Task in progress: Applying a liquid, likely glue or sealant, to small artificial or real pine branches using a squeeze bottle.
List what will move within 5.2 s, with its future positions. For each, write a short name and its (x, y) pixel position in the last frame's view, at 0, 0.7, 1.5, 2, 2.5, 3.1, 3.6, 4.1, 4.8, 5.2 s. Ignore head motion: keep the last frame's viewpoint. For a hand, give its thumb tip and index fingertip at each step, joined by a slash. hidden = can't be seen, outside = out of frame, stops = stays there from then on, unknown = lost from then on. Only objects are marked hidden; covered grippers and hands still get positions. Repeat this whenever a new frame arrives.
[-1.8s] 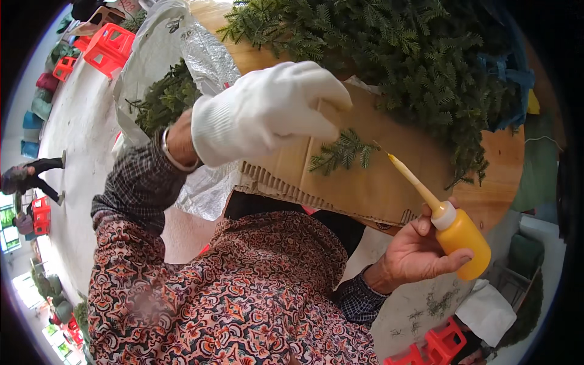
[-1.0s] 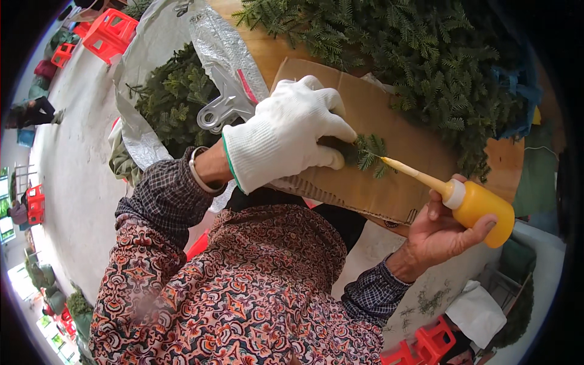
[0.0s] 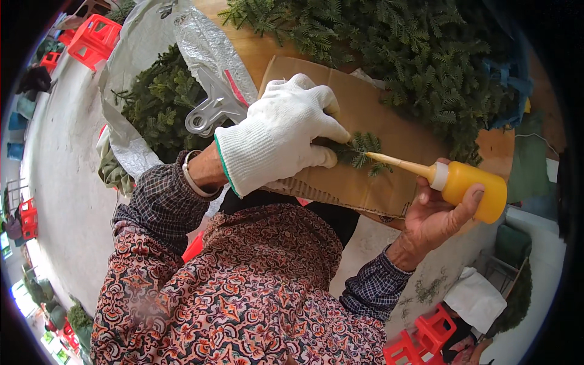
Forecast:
yellow squeeze bottle with long nozzle: (459, 185) (458, 181) (463, 195) (464, 209) (464, 216) (466, 225) (464, 213) (461, 207) (465, 223) (461, 215)
small green fir sprig: (362, 150) (366, 153) (368, 158) (367, 159) (368, 159) (366, 152) (177, 94) hidden hidden hidden
slender green fir sprig: hidden hidden hidden hidden hidden hidden hidden (249, 12) (351, 141) (355, 154)
left hand: (323, 155)/(336, 135) (334, 164)/(344, 144) (343, 161)/(349, 144) (339, 160)/(347, 146) (342, 161)/(347, 148) (340, 157)/(340, 140) (160, 106)/(160, 96) (236, 22)/(224, 24) (314, 140)/(313, 131) (314, 142)/(323, 121)
right hand: (481, 189)/(467, 169) (478, 185)/(464, 166) (479, 198)/(467, 180) (481, 213)/(470, 197) (479, 222)/(470, 206) (478, 229)/(469, 210) (477, 219)/(469, 200) (471, 215)/(467, 197) (480, 236)/(472, 208) (477, 236)/(469, 198)

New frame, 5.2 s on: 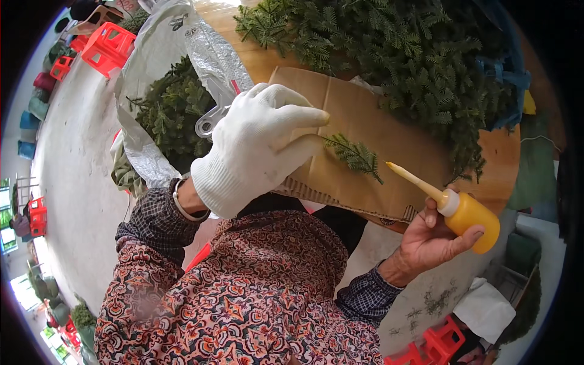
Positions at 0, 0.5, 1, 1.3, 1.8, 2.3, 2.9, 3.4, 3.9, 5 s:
yellow squeeze bottle with long nozzle: (464, 215) (447, 211) (447, 210) (448, 212) (453, 218) (447, 211) (450, 217) (453, 221) (462, 232) (455, 220)
slender green fir sprig: (353, 155) (352, 152) (359, 153) (355, 147) (357, 148) (356, 148) (358, 145) (360, 147) hidden (365, 151)
left hand: (314, 145)/(321, 125) (321, 148)/(328, 128) (326, 146)/(327, 132) (326, 147)/(325, 137) stops
right hand: (482, 235)/(472, 197) (465, 226)/(458, 188) (465, 224)/(456, 188) (465, 222)/(456, 190) (467, 225)/(458, 194) (465, 223)/(458, 190) (466, 224)/(458, 198) (469, 229)/(460, 203) (480, 248)/(471, 210) (470, 227)/(459, 201)

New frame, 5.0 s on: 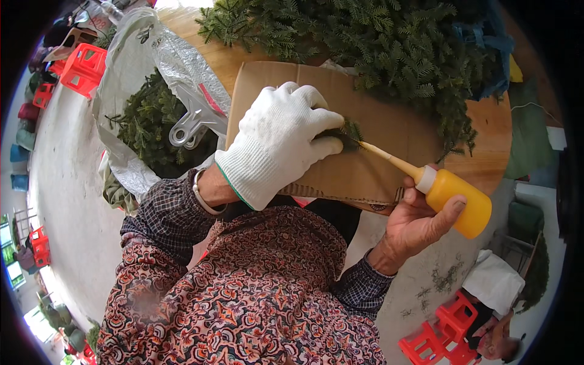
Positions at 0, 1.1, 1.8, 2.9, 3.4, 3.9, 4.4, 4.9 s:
yellow squeeze bottle with long nozzle: (449, 196) (453, 210) (456, 213) (453, 202) (452, 201) (453, 209) (454, 210) (458, 211)
small green fir sprig: hidden hidden hidden hidden (239, 2) (274, 24) (322, 132) (319, 149)
left hand: (328, 146)/(335, 124) (328, 142)/(331, 126) (325, 140)/(332, 119) (225, 28)/(226, 20) (247, 11)/(245, 7) (249, 20)/(253, 6) (285, 120)/(288, 105) (299, 158)/(304, 131)
right hand: (466, 202)/(452, 176) (467, 217)/(458, 193) (469, 219)/(458, 197) (465, 207)/(458, 192) (463, 207)/(457, 192) (464, 214)/(456, 195) (469, 220)/(458, 195) (476, 233)/(466, 189)

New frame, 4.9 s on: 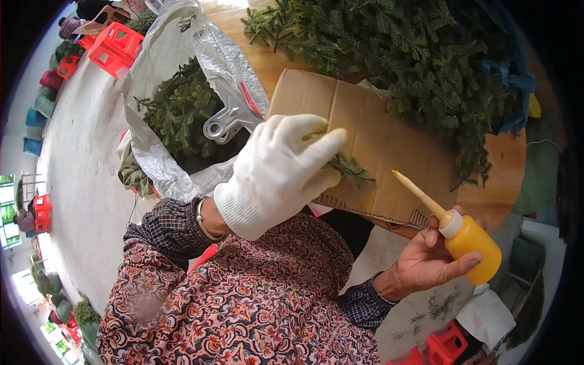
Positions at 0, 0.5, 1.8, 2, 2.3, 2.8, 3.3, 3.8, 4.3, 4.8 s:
yellow squeeze bottle with long nozzle: (465, 241) (452, 239) (450, 251) (450, 254) (449, 257) (449, 260) (452, 260) (444, 246) (450, 249) (452, 250)
left hand: (327, 173)/(336, 149) (319, 162)/(321, 148) (320, 162)/(324, 154) (320, 162)/(321, 154) stops
right hand: (480, 263)/(475, 220) (467, 263)/(473, 211) (461, 266)/(466, 224) (461, 270)/(466, 228) (461, 272)/(464, 233) (463, 273)/(463, 238) (467, 274)/(467, 243) (461, 262)/(458, 225) (465, 263)/(461, 230) (467, 263)/(460, 232)

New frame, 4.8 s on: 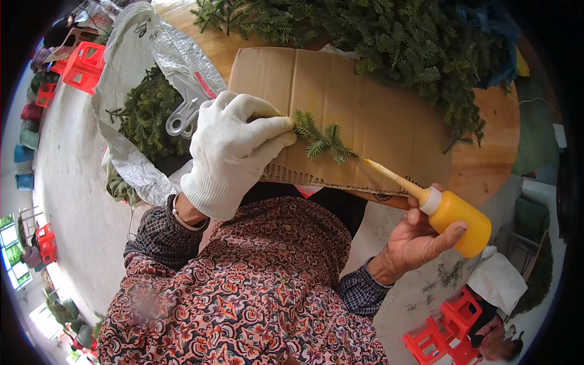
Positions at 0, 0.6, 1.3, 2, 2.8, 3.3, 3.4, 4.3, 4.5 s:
yellow squeeze bottle with long nozzle: (451, 216) (457, 212) (459, 197) (450, 195) (448, 195) (454, 203) (460, 205) (474, 183) (461, 166)
small green fir sprig: (322, 139) (237, 96) hidden hidden hidden hidden hidden hidden hidden
bushy green fir sprig: hidden hidden hidden hidden (230, 11) (197, 3) (219, 10) (291, 59) (289, 61)
left hand: (287, 136)/(287, 127) (207, 108)/(203, 96) (207, 34)/(206, 28) (215, 8)/(211, 8) (211, 16)/(213, 12) (175, 20)/(173, 17) (196, 29)/(195, 23) (289, 115)/(290, 78) (296, 122)/(296, 83)
right hand: (468, 230)/(457, 196) (472, 224)/(453, 193) (476, 208)/(463, 187) (464, 204)/(455, 183) (461, 205)/(453, 184) (469, 215)/(456, 187) (476, 218)/(460, 187) (496, 202)/(478, 154) (484, 184)/(464, 132)

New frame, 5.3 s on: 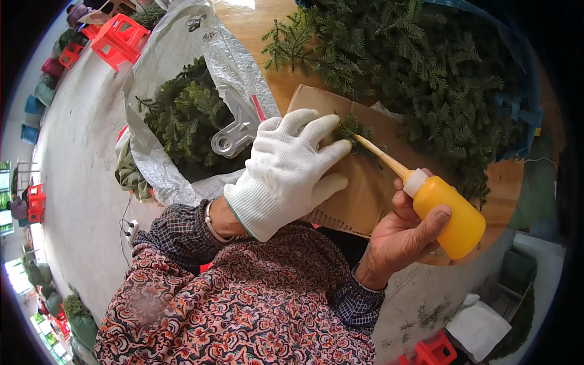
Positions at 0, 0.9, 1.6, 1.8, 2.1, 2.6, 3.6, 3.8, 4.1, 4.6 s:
yellow squeeze bottle with long nozzle: (440, 207) (445, 221) (445, 232) (445, 235) (445, 241) (451, 247) (441, 245) (443, 239) stops
bushy green fir sprig: (357, 135) (357, 135) (357, 135) (357, 135) (357, 135) (357, 135) (342, 130) stops
left hand: (333, 178)/(344, 146) (329, 178)/(338, 145) (327, 176)/(332, 143) (326, 175)/(332, 142) (322, 174)/(330, 141) (321, 173)/(326, 140) (320, 170)/(335, 150) (320, 170)/(333, 152) (316, 166)/(333, 150) (316, 168)/(330, 152)
right hand: (450, 209)/(450, 184) (456, 222)/(456, 199) (458, 237)/(451, 209) (459, 241)/(452, 213) (460, 246)/(452, 217) (468, 260)/(461, 225) (458, 261)/(449, 222) (460, 254)/(449, 216) (460, 246)/(450, 214) (461, 245)/(451, 218)

